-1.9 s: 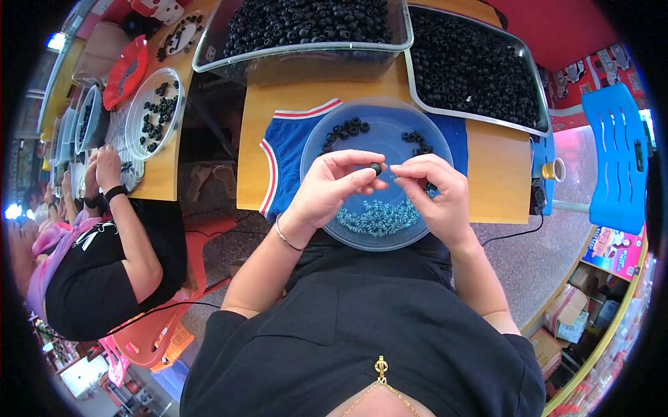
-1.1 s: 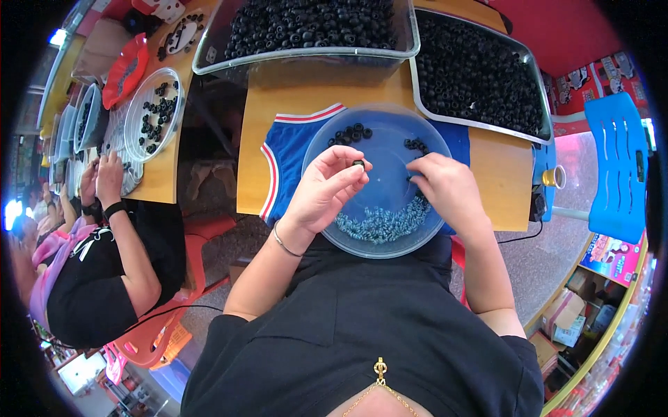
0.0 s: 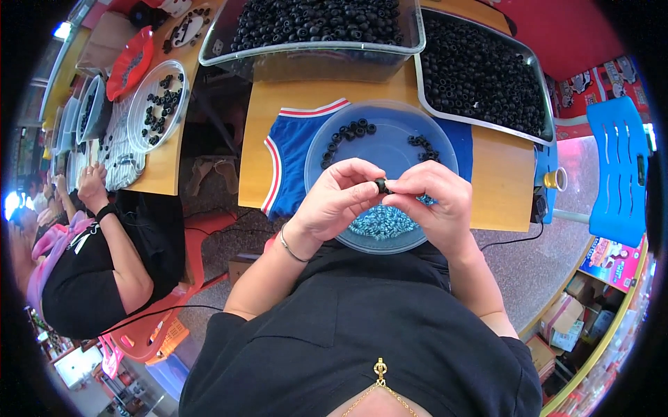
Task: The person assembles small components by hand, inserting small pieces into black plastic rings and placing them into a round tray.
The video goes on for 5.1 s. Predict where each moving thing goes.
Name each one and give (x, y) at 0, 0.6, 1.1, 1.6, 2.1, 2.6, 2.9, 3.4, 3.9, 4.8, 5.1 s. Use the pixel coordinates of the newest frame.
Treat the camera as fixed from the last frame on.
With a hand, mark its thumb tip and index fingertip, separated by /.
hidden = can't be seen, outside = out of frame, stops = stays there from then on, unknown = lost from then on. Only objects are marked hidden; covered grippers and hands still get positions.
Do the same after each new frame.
black plastic ring: (380, 186) (384, 187) (377, 210) hidden hidden hidden hidden hidden hidden hidden hidden
black plastic ring: hidden hidden hidden hidden (371, 129) (385, 143) (384, 160) (393, 182) (380, 171) (388, 177) (388, 181)
small blue metal spring: hidden hidden hidden hidden hidden hidden (409, 175) (395, 182) hidden hidden hidden
left hand: (370, 186)/(377, 170) (371, 180)/(384, 170) (372, 207)/(385, 163) (332, 17)/outside (361, 142)/(372, 127) (388, 148)/(394, 140) (376, 159)/(386, 149) (383, 176)/(388, 167) (374, 170)/(382, 156) (376, 172)/(387, 161) (378, 175)/(389, 165)
right hand: (387, 198)/(395, 183) (385, 199)/(395, 185) (374, 223)/(376, 201) (381, 198)/(375, 174) (360, 194)/(358, 182) (380, 198)/(380, 191) (408, 177)/(418, 167) (394, 190)/(409, 183) (419, 140)/(416, 137) (395, 186)/(404, 174) (392, 191)/(404, 178)

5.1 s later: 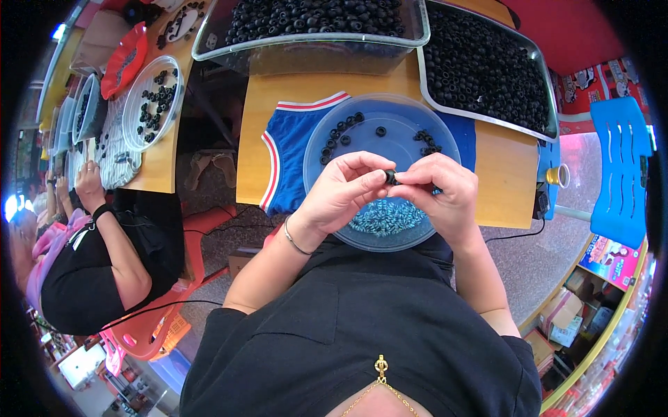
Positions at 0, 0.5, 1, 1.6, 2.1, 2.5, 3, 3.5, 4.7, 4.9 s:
black plastic ring: (380, 131) (380, 131) (380, 131) (380, 131) (369, 137) (360, 142) (354, 157) (371, 173) (383, 178) (386, 182)
left hand: (379, 171)/(390, 161) (381, 172)/(393, 165) (387, 183)/(393, 152) (381, 98)/(394, 83) (371, 143)/(378, 135) (364, 149)/(370, 134) (357, 160)/(358, 147) (370, 173)/(377, 164) (375, 170)/(383, 164) (378, 173)/(386, 167)
right hand: (393, 188)/(406, 174) (388, 195)/(403, 181) (383, 203)/(389, 181) (443, 148)/(439, 135) (421, 169)/(418, 160) (395, 199)/(389, 193) (391, 205)/(387, 200) (405, 197)/(400, 188) (402, 183)/(400, 173) (400, 183)/(400, 174)

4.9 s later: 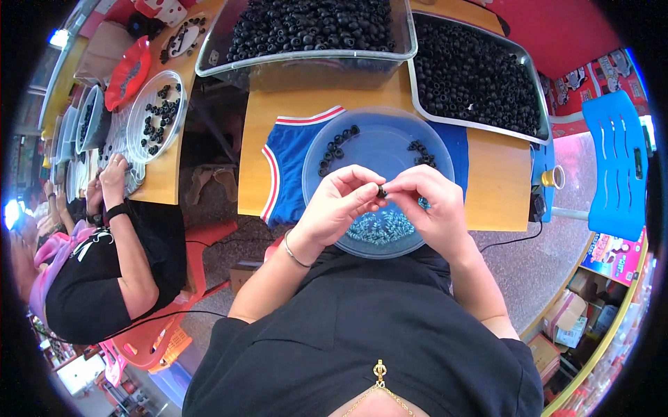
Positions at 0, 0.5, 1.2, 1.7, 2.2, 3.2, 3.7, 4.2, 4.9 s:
small black plastic insert: hidden hidden (399, 186) (387, 196) hidden hidden hidden hidden hidden
left hand: (373, 183)/(382, 177) (377, 185)/(386, 177) (366, 183)/(381, 170) (371, 189)/(379, 176) (372, 188)/(380, 176) (353, 122)/(359, 109) (346, 159)/(351, 152) (355, 173)/(365, 168) (387, 203)/(387, 190)
right hand: (394, 192)/(394, 183) (421, 156)/(418, 145) (404, 190)/(401, 179) (391, 201)/(396, 189) (382, 207)/(387, 191) (397, 196)/(391, 187) (376, 215)/(372, 205) (389, 215)/(387, 207) (399, 197)/(397, 190)

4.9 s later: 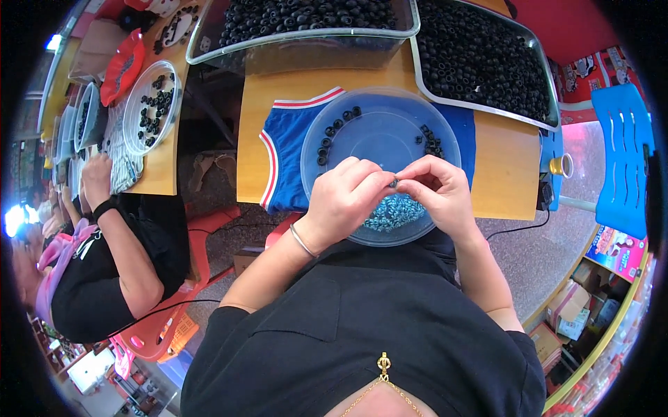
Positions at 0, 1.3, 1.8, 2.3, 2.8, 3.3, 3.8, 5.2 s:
small blue metal spring: (395, 182) (388, 184) (388, 188) (394, 207) (394, 201) (387, 193) (388, 194) (405, 171)
left hand: (390, 189)/(390, 176) (386, 182)/(381, 182) (388, 194)/(386, 179) (392, 211)/(383, 200) (392, 194)/(382, 212) (386, 170)/(374, 203) (386, 171)/(365, 205) (387, 178)/(372, 185)
right hand: (403, 182)/(401, 176) (399, 183)/(401, 176) (395, 186)/(399, 179) (400, 205)/(404, 197) (398, 205)/(406, 199) (397, 194)/(398, 189) (402, 202)/(404, 196) (410, 175)/(415, 165)

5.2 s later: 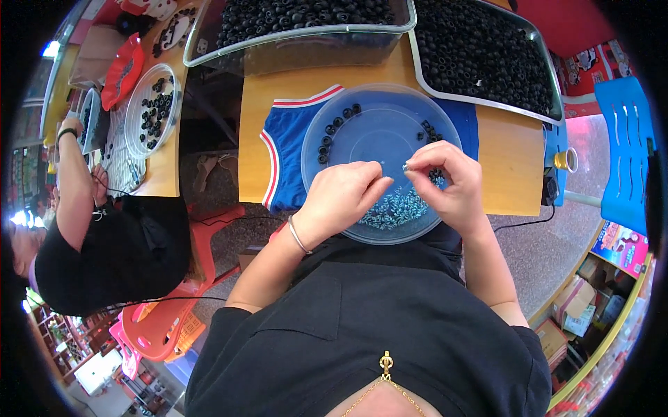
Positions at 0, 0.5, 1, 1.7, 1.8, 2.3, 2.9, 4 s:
black plastic ring: hidden hidden (383, 168) (379, 167) (378, 171) (379, 169) (383, 171) (385, 196)
small black plastic insert: hidden hidden hidden hidden hidden (406, 161) (392, 178) hidden
small blue metal spring: (405, 168) (412, 158) (387, 169) hidden hidden hidden hidden hidden
left hand: (387, 175)/(373, 183) (367, 158)/(370, 161) (372, 166)/(385, 151) (368, 162)/(387, 151) (367, 164)/(385, 154) (369, 168)/(379, 153) (373, 171)/(379, 156) (382, 187)/(382, 158)
right hand: (410, 171)/(414, 161) (418, 162)/(421, 151) (396, 176)/(401, 166) (426, 136)/(423, 128) (425, 137)/(423, 129) (411, 164)/(407, 150) (396, 181)/(398, 167) (388, 208)/(391, 189)

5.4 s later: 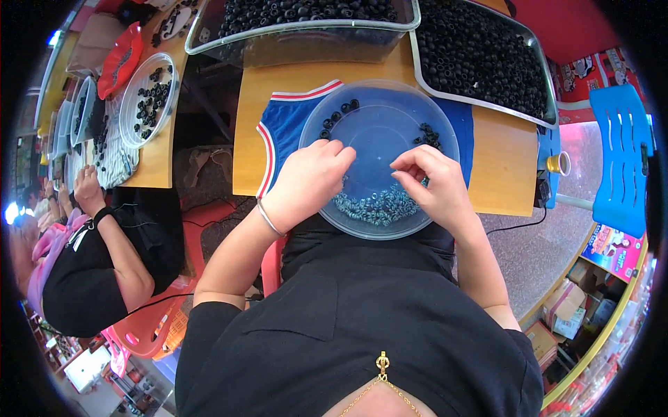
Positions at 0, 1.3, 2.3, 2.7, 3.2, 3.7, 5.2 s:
black plastic ring: hidden (389, 172) (386, 160) (385, 163) (387, 167) (384, 190) hidden
small black plastic insert: hidden hidden (404, 154) (393, 168) hidden hidden hidden
left hand: (341, 171)/(345, 163) (378, 167)/(386, 153) (375, 159)/(387, 145) (376, 162)/(387, 146) (377, 163)/(389, 150) (383, 182)/(394, 140) (371, 166)/(373, 151)
right hand: (401, 172)/(401, 164) (399, 175)/(405, 164) (413, 153)/(408, 140) (399, 172)/(403, 160) (397, 181)/(401, 163) (385, 205)/(389, 182) (398, 179)/(399, 168)

